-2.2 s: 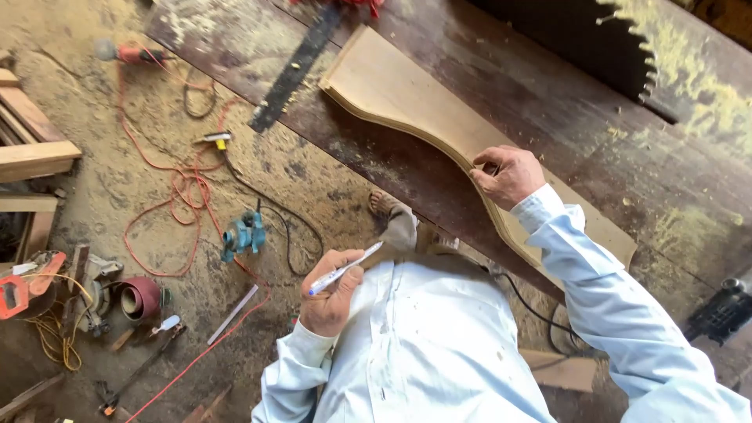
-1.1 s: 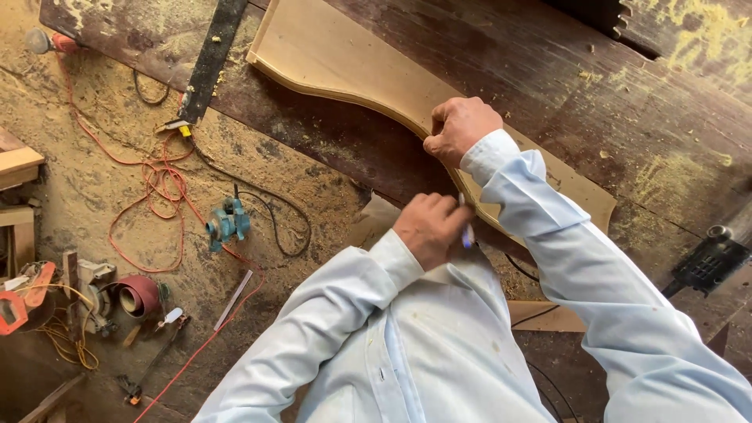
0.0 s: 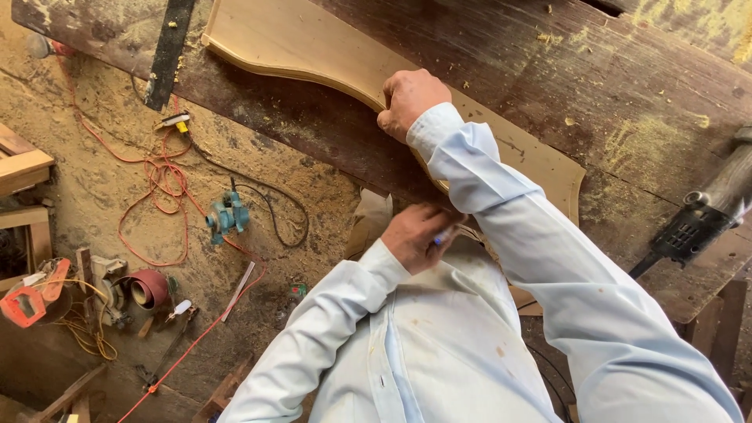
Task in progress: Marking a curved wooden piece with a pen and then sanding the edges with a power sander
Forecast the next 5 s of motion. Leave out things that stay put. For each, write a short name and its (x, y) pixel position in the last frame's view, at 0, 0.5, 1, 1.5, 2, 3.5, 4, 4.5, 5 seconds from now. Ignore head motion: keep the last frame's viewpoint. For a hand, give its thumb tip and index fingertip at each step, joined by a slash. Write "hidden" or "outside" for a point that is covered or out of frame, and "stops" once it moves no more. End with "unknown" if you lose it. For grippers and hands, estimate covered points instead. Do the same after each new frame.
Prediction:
white pen with blue cap: (444, 235) (432, 229) (413, 192) (407, 190) (415, 207) (378, 162) (411, 188) (414, 200) (361, 143)
left hand: (456, 229)/(465, 217) (446, 219)/(453, 209) (424, 192)/(428, 186) (416, 188)/(421, 181) (423, 207)/(430, 197) (388, 155)/(392, 145) (410, 194)/(418, 180) (411, 201)/(426, 193) (373, 141)/(378, 132)

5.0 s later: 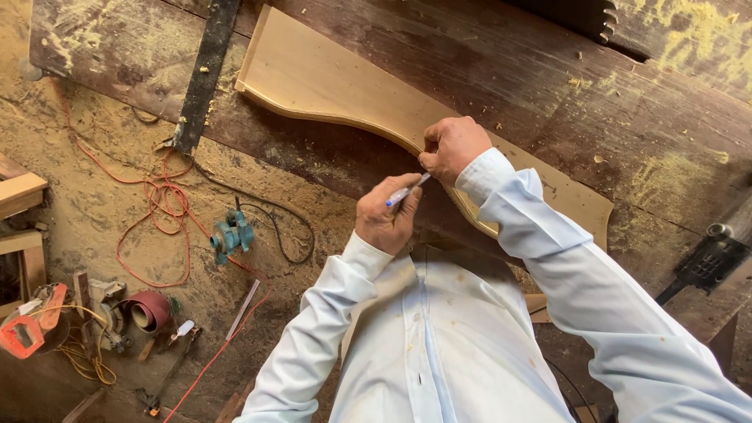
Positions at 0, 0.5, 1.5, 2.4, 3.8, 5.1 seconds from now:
white pen with blue cap: (407, 190) (419, 199) (411, 193) (387, 166) (320, 145) (278, 151)
left hand: (419, 188)/(423, 179) (430, 197)/(431, 188) (422, 189)/(423, 180) (400, 161)/(403, 156) (332, 135)/(331, 129) (285, 144)/(283, 134)
right hand: (422, 156)/(430, 158) (425, 156)/(432, 158) (427, 156)/(430, 159) (427, 157)/(433, 161) (424, 160)/(434, 162) (387, 138)/(395, 137)

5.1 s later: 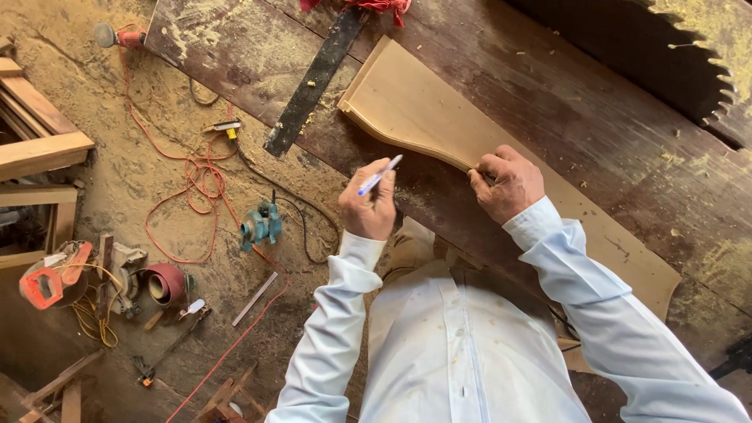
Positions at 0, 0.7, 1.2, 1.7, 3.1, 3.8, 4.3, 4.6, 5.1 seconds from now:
white pen with blue cap: (380, 175) (344, 144) (365, 156) (358, 152) (384, 173) (441, 128) (388, 110) (389, 125) (370, 95)
thin curved wooden strip: (452, 161) (449, 161) (449, 161) (449, 161) (447, 160) (464, 164) (446, 149) stops
left hand: (388, 170)/(387, 160) (349, 137)/(353, 133) (374, 149)/(378, 144) (365, 143)/(369, 138) (393, 169)/(396, 159) (457, 135)/(455, 139) (400, 116)/(394, 116) (398, 126)/(393, 125) (376, 96)/(364, 99)

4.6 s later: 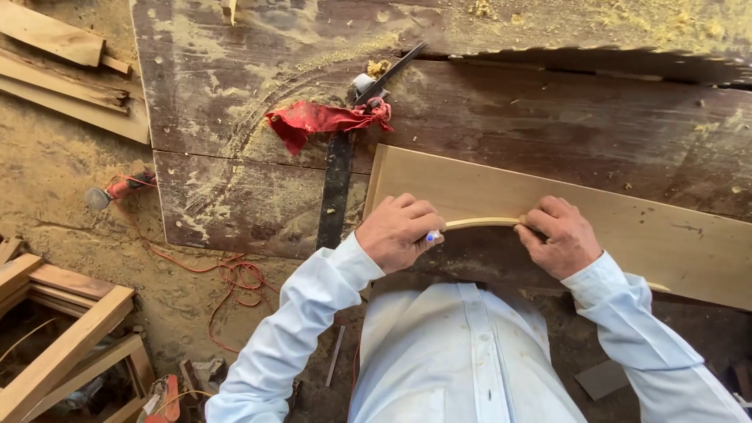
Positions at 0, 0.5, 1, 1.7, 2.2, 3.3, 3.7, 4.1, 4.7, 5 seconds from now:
white pen with blue cap: (432, 236) (402, 217) (522, 225) (525, 260) (524, 257) (690, 274) outside outside (729, 317) outside
thin curved wooden strip: (485, 221) (485, 222) (517, 222) (518, 226) (510, 221) (541, 221) (563, 230) stops
left hand: (442, 235)/(434, 233) (411, 220)/(396, 220) (523, 226)/(514, 220) (526, 233)/(545, 221) (488, 229)/(495, 223) (492, 223)/(497, 223) (500, 223)/(503, 230) (496, 224)/(504, 228) stops
right hand: (516, 226)/(526, 229) (519, 227)/(527, 231) (517, 229)/(526, 230) (513, 224)/(522, 223) (512, 224)/(522, 222) (657, 225)/(658, 218) outside (750, 286)/(746, 288) (697, 307)/(697, 298) (730, 305)/(727, 294)

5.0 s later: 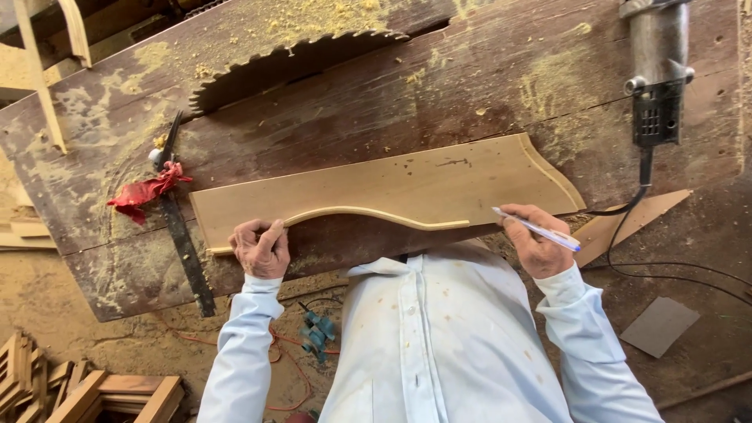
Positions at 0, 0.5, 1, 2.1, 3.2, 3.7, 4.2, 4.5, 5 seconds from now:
white pen with blue cap: (538, 229) (540, 252) (449, 272) (197, 162) stops
thin curved wooden strip: (340, 210) (306, 200) (89, 149) (132, 139) stops
wide wooden board with curved edge: (385, 188) (385, 188) (385, 188) (385, 188) (391, 189) (505, 178) (491, 189) stops
power sander with orange disc: (658, 65) (658, 65) (658, 65) (658, 65) (640, 71) (665, 320) outside outside (526, 422)
left hand: (279, 226)/(283, 225) (244, 238)/(233, 230) (90, 224)/(86, 221) (183, 176)/(170, 161) (294, 232)/(288, 184) (390, 236)/(382, 191) outside outside (449, 386)/(466, 363)
right hand: (506, 219)/(501, 209) (508, 229)/(506, 218) (411, 255)/(414, 243) (329, 274)/(328, 248) (618, 28)/(660, 19) (677, 287)/(707, 281) outside outside outside

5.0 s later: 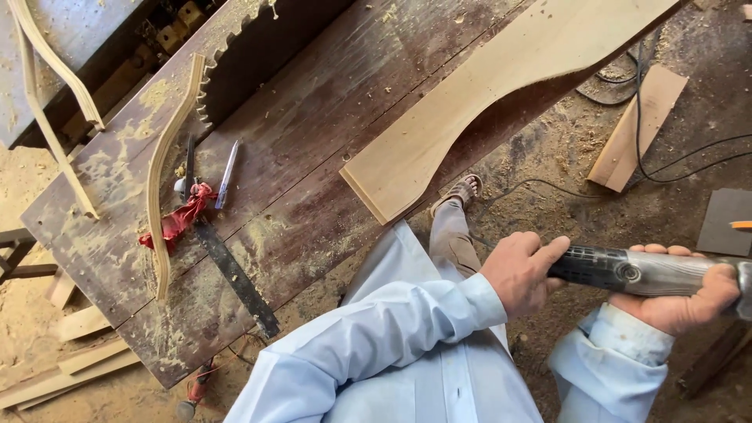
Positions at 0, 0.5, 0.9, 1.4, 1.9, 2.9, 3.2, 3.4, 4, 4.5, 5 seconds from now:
wide wooden board with curved edge: (505, 67) (513, 61) (574, 25) (561, 34) (551, 55) (547, 71) (549, 69) (550, 62) (546, 70) (551, 61) (547, 67)
power sander with orange disc: (664, 274) (663, 332) (728, 301) (621, 253) (547, 234) (555, 214) (556, 213) (553, 220) (550, 222) (583, 196) (563, 215)
left hand: (558, 281)/(565, 241) (402, 226)/(411, 167) (514, 196)/(509, 138) (554, 105)/(561, 52) (553, 101)/(555, 50) (552, 106)/(555, 53) stops
right hand: (725, 272)/(697, 260) (676, 324)/(659, 308) (703, 299)/(676, 286) (590, 248)/(566, 245) (532, 229)/(517, 232) (532, 225)/(522, 225) (534, 223)/(523, 223) (531, 228)/(520, 227) (527, 230)/(515, 230) (552, 211)/(541, 209) (536, 229)/(523, 226)

